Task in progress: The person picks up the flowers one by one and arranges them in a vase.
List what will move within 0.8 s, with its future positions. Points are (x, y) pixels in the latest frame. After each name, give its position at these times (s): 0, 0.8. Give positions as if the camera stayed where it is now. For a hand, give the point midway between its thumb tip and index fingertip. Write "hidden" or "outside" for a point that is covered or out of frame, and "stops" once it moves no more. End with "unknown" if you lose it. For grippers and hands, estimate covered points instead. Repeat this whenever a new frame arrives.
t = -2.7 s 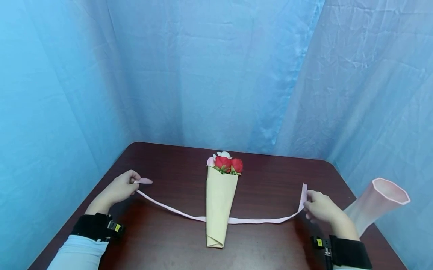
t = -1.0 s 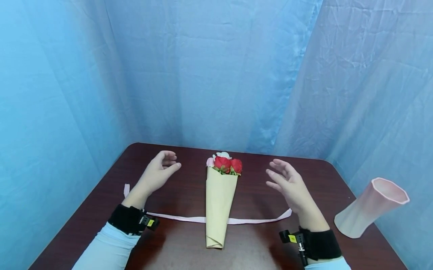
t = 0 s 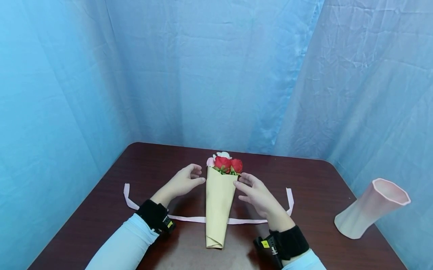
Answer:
left hand: (205, 174) (210, 182)
right hand: (239, 177) (232, 186)

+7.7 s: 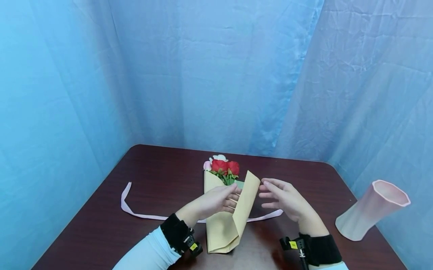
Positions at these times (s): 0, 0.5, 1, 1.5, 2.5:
yellow and green wrapping paper: (225, 218) (230, 225) (233, 229) (233, 229) (234, 218)
left hand: (241, 188) (248, 206) (249, 214) (248, 215) (228, 178)
right hand: (264, 181) (277, 185) (280, 199) (281, 204) (294, 177)

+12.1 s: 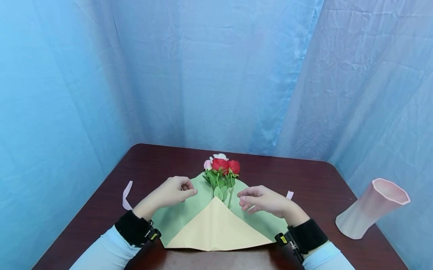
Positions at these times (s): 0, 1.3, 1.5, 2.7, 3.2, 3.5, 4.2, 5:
left hand: (196, 192) (196, 212) (196, 213) (196, 219) (199, 221) (199, 226) (199, 229) (198, 229)
right hand: (241, 197) (241, 214) (241, 215) (241, 218) (241, 224) (240, 227) (240, 231) (240, 231)

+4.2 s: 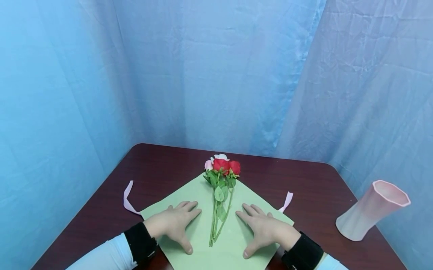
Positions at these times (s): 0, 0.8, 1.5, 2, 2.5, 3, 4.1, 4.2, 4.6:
pink ribbon: (129, 206) (129, 206) (123, 212) (121, 216) stops
left hand: (199, 229) (198, 229) (199, 228) (199, 227) (199, 226) (200, 221) (202, 215) stops

